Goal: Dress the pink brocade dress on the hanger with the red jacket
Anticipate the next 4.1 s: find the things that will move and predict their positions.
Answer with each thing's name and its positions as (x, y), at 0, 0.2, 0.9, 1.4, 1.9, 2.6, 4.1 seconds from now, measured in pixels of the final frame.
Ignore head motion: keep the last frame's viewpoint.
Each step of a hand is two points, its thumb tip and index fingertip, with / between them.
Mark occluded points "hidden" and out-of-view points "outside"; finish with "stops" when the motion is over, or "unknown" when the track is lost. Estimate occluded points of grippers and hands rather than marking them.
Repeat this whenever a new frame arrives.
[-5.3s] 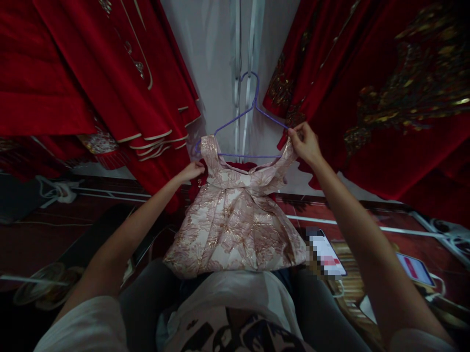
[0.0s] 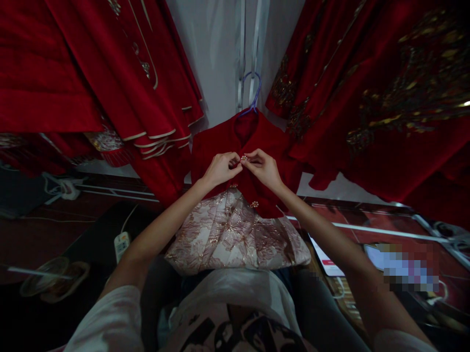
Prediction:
left hand: (241, 166)/(242, 164) (241, 166)/(242, 166) (246, 169)/(245, 163) (236, 175)/(235, 176) (222, 176)/(220, 175) (225, 177)/(224, 170) (215, 195)/(215, 184)
right hand: (243, 162)/(247, 159) (244, 164)/(246, 159) (247, 175)/(247, 153) (245, 175)/(248, 170) (231, 182)/(233, 177) (231, 174)/(228, 170) (237, 196)/(237, 192)

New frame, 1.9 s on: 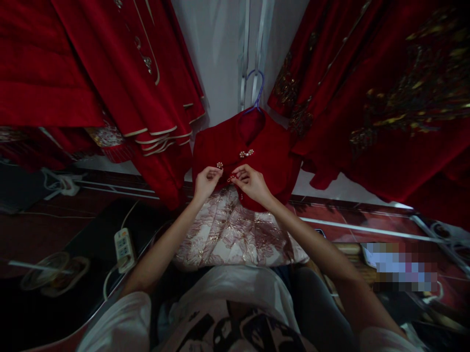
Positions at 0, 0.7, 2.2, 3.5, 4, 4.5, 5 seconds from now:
left hand: (223, 174)/(221, 173) (226, 175)/(225, 168) (215, 193)/(215, 182) (218, 187)/(218, 184) (219, 189)/(215, 183) (220, 186)/(218, 185) (231, 194)/(229, 195)
right hand: (232, 180)/(234, 175) (232, 172)/(229, 168) (238, 195)/(238, 190) (223, 184)/(222, 184) (229, 190)/(229, 184) (226, 193)/(225, 185) (230, 199)/(233, 190)

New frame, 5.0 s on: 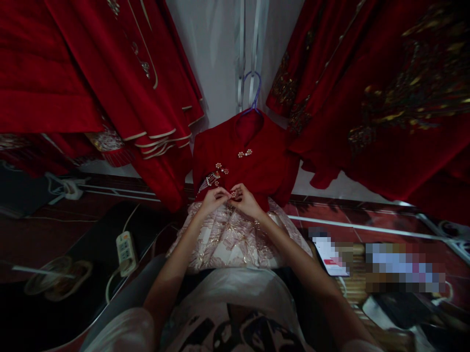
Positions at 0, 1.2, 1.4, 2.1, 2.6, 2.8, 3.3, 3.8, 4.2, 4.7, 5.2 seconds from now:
pink brocade dress: (234, 227) (234, 227) (234, 227) (234, 227) (234, 227) (234, 227) (234, 227) (234, 227) (241, 215) stops
red jacket with jeweled clasps: (245, 160) (248, 161) (249, 162) (249, 162) (246, 162) (247, 162) (248, 138) (251, 139) (253, 161) stops
left hand: (230, 196)/(229, 196) (233, 162)/(236, 159) (247, 158)/(247, 153) (249, 154)/(250, 155) (248, 154)/(250, 157) (251, 155)/(252, 154) (228, 142)/(226, 147) (217, 135)/(214, 136) (217, 132)/(216, 139) (204, 151)/(201, 157) (248, 165)/(248, 167)
right hand: (230, 200)/(232, 191) (244, 199)/(249, 193) (248, 208)/(254, 202) (253, 178)/(254, 178) (254, 172)/(256, 172) (254, 150)/(254, 149) (260, 141)/(280, 137) (282, 125)/(290, 139) (296, 135)/(295, 141) (297, 153)/(301, 158) (300, 138)/(298, 139)

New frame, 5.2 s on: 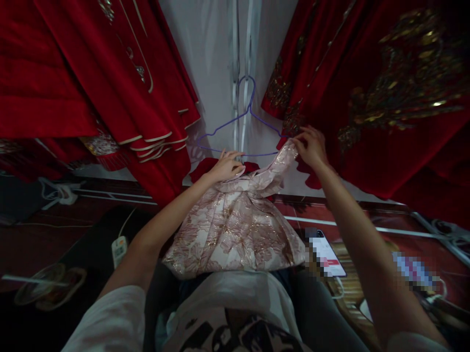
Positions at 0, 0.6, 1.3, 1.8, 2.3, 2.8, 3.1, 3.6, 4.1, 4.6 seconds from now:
red jacket with jeweled clasps: (246, 167) (246, 167) (246, 167) (246, 167) (201, 182) (192, 168) (207, 159) (214, 154) (212, 153) (242, 146)
left hand: (244, 167)/(244, 169) (241, 168)/(241, 172) (204, 147)/(205, 150) (203, 138)/(205, 141) (208, 170)/(206, 171) (197, 141)/(195, 142) (224, 123)/(222, 123) (226, 120)/(225, 124) (217, 117)/(218, 122) (222, 133)/(220, 135)
right hand: (295, 141)/(293, 141) (315, 145)/(313, 146) (288, 135)/(288, 137) (288, 135)/(287, 137) (286, 134)/(285, 134) (288, 132)/(287, 136) (287, 133)/(289, 138) unknown

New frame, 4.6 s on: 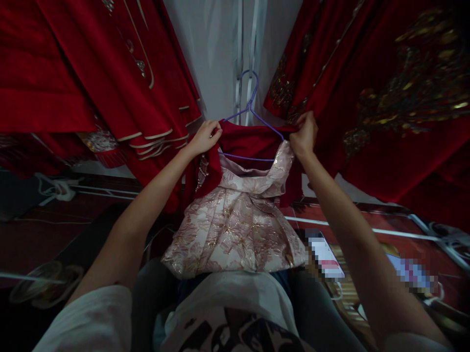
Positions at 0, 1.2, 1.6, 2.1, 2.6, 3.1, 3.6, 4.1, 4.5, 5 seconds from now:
red jacket with jeweled clasps: (245, 145) (248, 145) (246, 160) stops
purple wire hanger: (248, 122) (250, 108) stops
left hand: (224, 131)/(221, 134) (224, 140)/(222, 143) (236, 146)/(237, 154) (234, 162)/(232, 154) (237, 165)/(235, 164) (239, 167)/(240, 166) (243, 167)/(245, 166) (237, 167)/(242, 170) (241, 184)/(241, 184) (223, 181)/(224, 181)
right hand: (296, 126)/(295, 119) (292, 123)/(291, 139) (241, 140)/(240, 148) (243, 159)/(240, 153) (242, 160)/(240, 154) (242, 164)/(240, 156) (243, 164)/(242, 150) (246, 182)/(251, 157) (249, 176)/(248, 174) (226, 185)/(231, 180)

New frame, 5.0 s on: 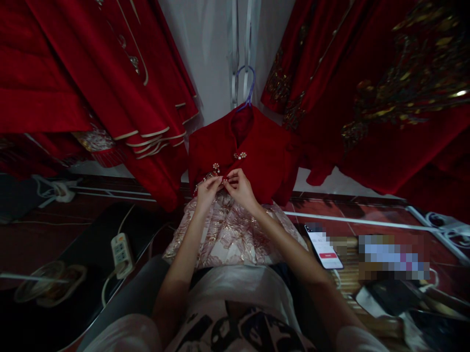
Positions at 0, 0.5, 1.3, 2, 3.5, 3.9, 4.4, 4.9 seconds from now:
left hand: (222, 178)/(223, 178) (219, 171)/(220, 170) (215, 174)/(216, 171) (218, 189)/(209, 179) (224, 197)/(221, 194) (226, 195)/(224, 188) (222, 193)/(220, 190) (225, 194)/(223, 190)
right hand: (225, 181)/(230, 177) (228, 173)/(231, 168) (227, 174)/(225, 171) (235, 197)/(236, 191) (231, 197)/(233, 191) (230, 196)/(232, 191) (226, 191)/(229, 188) (228, 190)/(229, 187)

